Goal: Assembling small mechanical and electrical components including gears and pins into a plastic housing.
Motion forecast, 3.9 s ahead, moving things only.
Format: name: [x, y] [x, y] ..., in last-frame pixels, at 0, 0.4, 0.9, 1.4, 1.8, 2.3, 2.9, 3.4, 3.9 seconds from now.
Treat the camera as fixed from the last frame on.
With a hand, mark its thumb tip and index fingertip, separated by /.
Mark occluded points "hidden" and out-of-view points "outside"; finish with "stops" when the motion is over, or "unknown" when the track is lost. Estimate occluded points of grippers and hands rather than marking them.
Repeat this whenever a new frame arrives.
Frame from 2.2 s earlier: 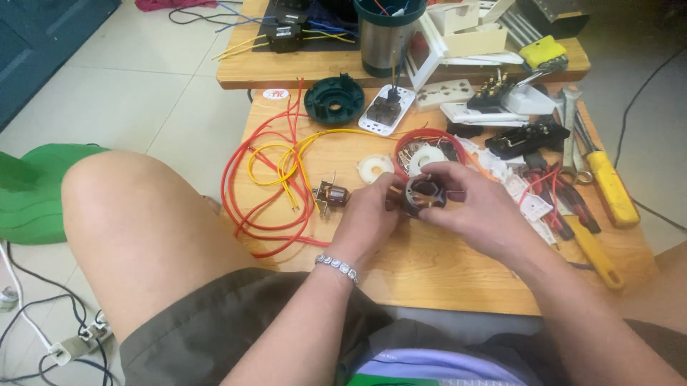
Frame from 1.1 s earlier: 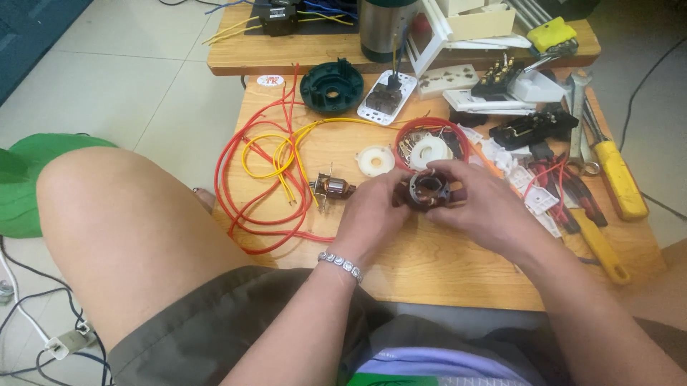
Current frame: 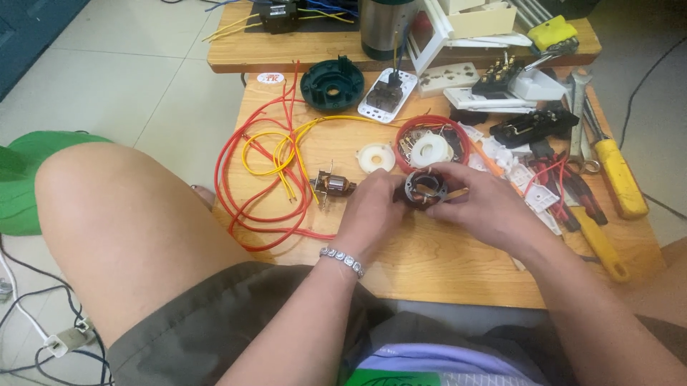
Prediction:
left hand: [403, 205]/[413, 190] [404, 205]/[411, 188] [422, 214]/[423, 168] [422, 222]/[419, 175] [427, 221]/[419, 175] [431, 221]/[420, 175] [432, 228]/[427, 175] [403, 211]/[418, 175] [390, 200]/[408, 174]
right hand: [431, 218]/[429, 173] [429, 215]/[429, 169] [436, 219]/[441, 177] [437, 210]/[438, 191] [435, 209]/[437, 195] [434, 210]/[438, 199] [433, 219]/[436, 193] [415, 218]/[425, 176] [417, 217]/[425, 175]

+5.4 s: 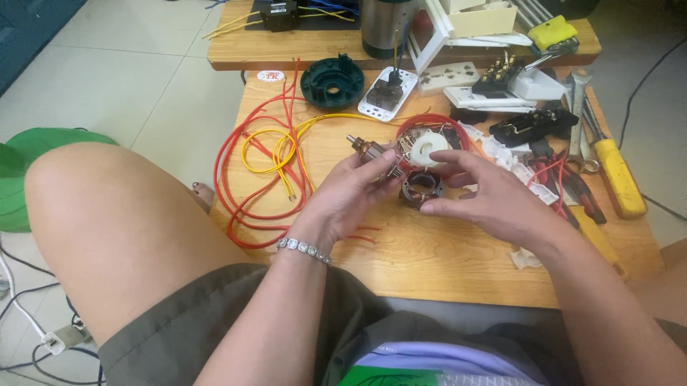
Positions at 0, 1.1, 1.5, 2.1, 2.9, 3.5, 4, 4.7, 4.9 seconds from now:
motor rotor with metal bracket: [376, 154] [402, 181] [449, 149] [447, 150] [442, 150] [441, 151] [434, 156] [427, 166] [428, 163]
left hand: [397, 151]/[393, 150] [385, 144]/[402, 166] [405, 210]/[398, 163] [426, 223]/[410, 183] [424, 214]/[410, 162] [428, 213]/[416, 166] [429, 213]/[418, 169] [428, 210]/[418, 158] [430, 206]/[416, 158]
right hand: [419, 212]/[438, 160] [408, 202]/[398, 159] [476, 142]/[474, 122] [455, 152]/[458, 125] [454, 152]/[458, 127] [452, 154]/[457, 128] [434, 172]/[440, 142] [429, 184]/[430, 149] [430, 180]/[435, 146]

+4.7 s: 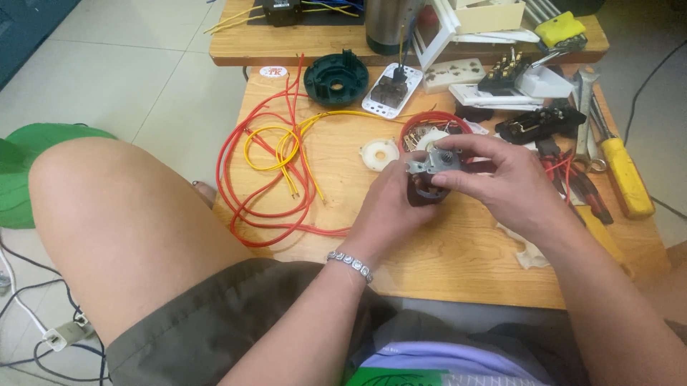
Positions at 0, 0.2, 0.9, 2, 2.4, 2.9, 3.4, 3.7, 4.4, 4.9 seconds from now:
dark motor stator with copper coils: [426, 187] [425, 185] [426, 172] [420, 167] [419, 168] [418, 171] [419, 170] [419, 178] [426, 196] [430, 195]
motor rotor with metal bracket: [438, 165] [439, 162] [441, 157] [434, 151] [434, 152] [431, 154] [426, 155] [433, 159] [431, 184] [433, 184]
left hand: [436, 210]/[427, 157] [438, 206]/[425, 157] [445, 190]/[420, 150] [446, 177]/[414, 143] [443, 180]/[416, 145] [446, 181]/[413, 147] [430, 177]/[405, 147] [438, 188]/[407, 144] [441, 220]/[426, 165] [439, 217]/[427, 171]
right hand: [439, 183]/[439, 148] [440, 179]/[444, 145] [422, 168]/[461, 156] [424, 166]/[450, 147] [423, 168]/[450, 151] [425, 170]/[447, 151] [402, 186]/[443, 136] [427, 189]/[447, 148] [434, 213]/[435, 157] [434, 222]/[434, 176]

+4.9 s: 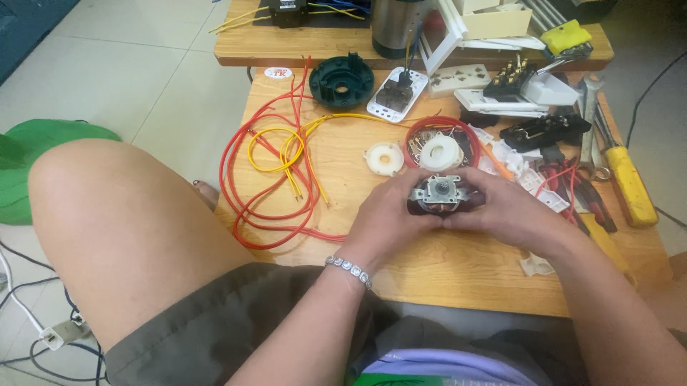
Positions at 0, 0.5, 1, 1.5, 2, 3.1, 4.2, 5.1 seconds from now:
dark motor stator with copper coils: [438, 202] [436, 199] [431, 182] [433, 175] [443, 170] [438, 171] [439, 172] [433, 181]
motor rotor with metal bracket: [441, 190] [439, 189] [436, 170] [438, 164] [447, 161] [439, 162] [440, 161] [434, 168]
left hand: [446, 224]/[435, 177] [444, 226]/[437, 174] [445, 204]/[432, 149] [445, 198]/[432, 140] [440, 158]/[420, 150] [421, 158]/[416, 159] [424, 155]/[416, 158] [432, 154]/[420, 162]
right hand: [441, 229]/[441, 181] [440, 229]/[437, 186] [442, 191]/[437, 159] [461, 154]/[443, 158] [467, 149]/[447, 155] [478, 141]/[443, 156] [459, 150]/[444, 154] [440, 162]/[435, 163]

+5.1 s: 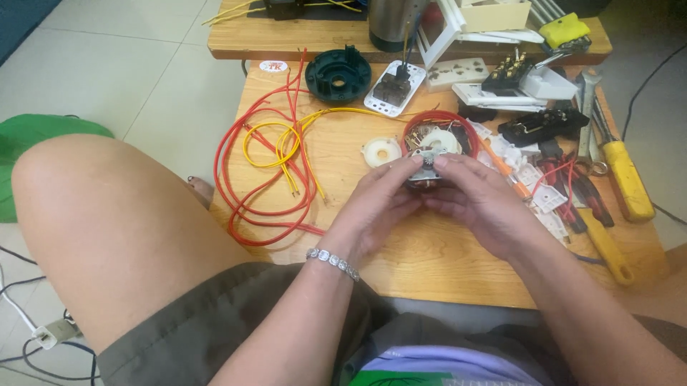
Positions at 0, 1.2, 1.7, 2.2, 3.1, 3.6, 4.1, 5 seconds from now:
dark motor stator with copper coils: [427, 177] [365, 150] [347, 136] [338, 132] [379, 139] [394, 149] [389, 147] [391, 142]
motor rotor with metal bracket: [428, 164] [363, 134] [345, 122] [333, 116] [376, 122] [391, 132] [384, 132] [388, 126]
thick white plastic gear hub: [440, 143] [435, 147] [410, 141] [335, 172] stops
red round dish of screws and pins: [440, 137] [440, 137] [440, 137] [440, 137] [440, 137] [437, 152] [439, 169] [428, 177]
left hand: [426, 149]/[414, 157] [347, 127]/[360, 143] [330, 112]/[342, 123] [316, 110]/[329, 123] [353, 125]/[377, 125] [370, 133]/[392, 130] [364, 132]/[387, 128] [369, 128]/[389, 123]
right hand: [434, 158]/[429, 158] [429, 161]/[455, 140] [408, 153]/[424, 127] [378, 193]/[384, 162] [434, 154]/[445, 155] [438, 197]/[429, 178] [489, 163]/[491, 153] [465, 183]/[467, 167]

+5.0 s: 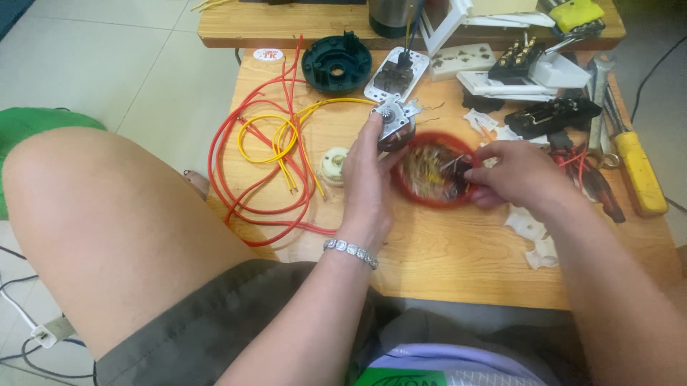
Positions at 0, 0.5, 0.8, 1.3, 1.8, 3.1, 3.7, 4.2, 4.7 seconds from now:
dark motor stator with copper coils: [396, 133] [404, 157] [402, 160] [408, 167] [409, 164] [411, 164] [410, 162] [412, 157] [405, 149]
motor rotor with metal bracket: [393, 116] [405, 137] [405, 142] [411, 147] [412, 144] [411, 148] [410, 145] [412, 139] [402, 130]
red round dish of screws and pins: [435, 169] [445, 155] stops
left hand: [374, 118]/[394, 113] [387, 129]/[405, 135] [386, 132]/[407, 147] [400, 128]/[398, 153] [402, 129]/[400, 153] [405, 132]/[395, 150] [402, 129]/[393, 147] [405, 121]/[398, 140] [390, 112]/[393, 132]
right hand: [473, 176]/[474, 159] [483, 149]/[482, 143] [464, 173]/[459, 168] [457, 180]/[451, 176] [458, 178]/[447, 173] [427, 142]/[427, 126] [440, 142]/[432, 133] [437, 133]/[432, 134] [433, 120]/[430, 132]

